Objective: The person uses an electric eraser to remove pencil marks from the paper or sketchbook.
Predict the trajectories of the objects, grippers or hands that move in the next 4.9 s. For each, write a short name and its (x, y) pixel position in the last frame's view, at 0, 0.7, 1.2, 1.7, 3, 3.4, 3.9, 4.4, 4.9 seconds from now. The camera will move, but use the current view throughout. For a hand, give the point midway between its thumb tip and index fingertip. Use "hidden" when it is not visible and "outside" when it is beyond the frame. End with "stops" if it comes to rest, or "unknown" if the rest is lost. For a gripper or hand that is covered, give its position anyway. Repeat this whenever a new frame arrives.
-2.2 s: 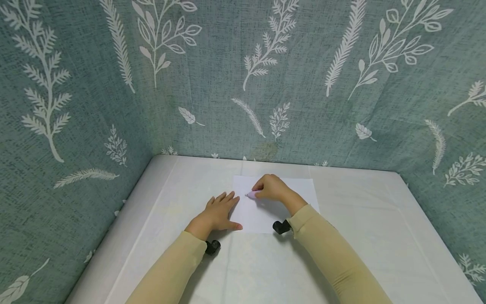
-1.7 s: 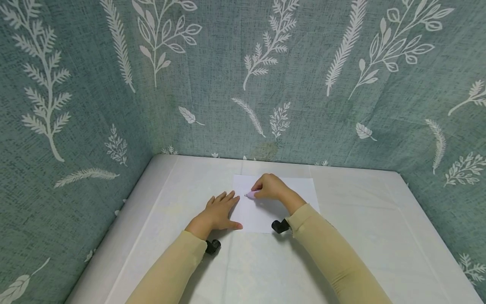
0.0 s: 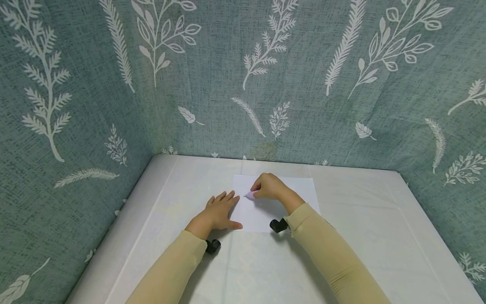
lilac electric eraser: (251, 195) (250, 196) (251, 195) (250, 197) (251, 195) (250, 196) (262, 194) (290, 196) (322, 203)
right hand: (246, 194) (245, 195) (246, 195) (245, 195) (245, 193) (245, 195) (257, 194) (281, 195) (313, 202)

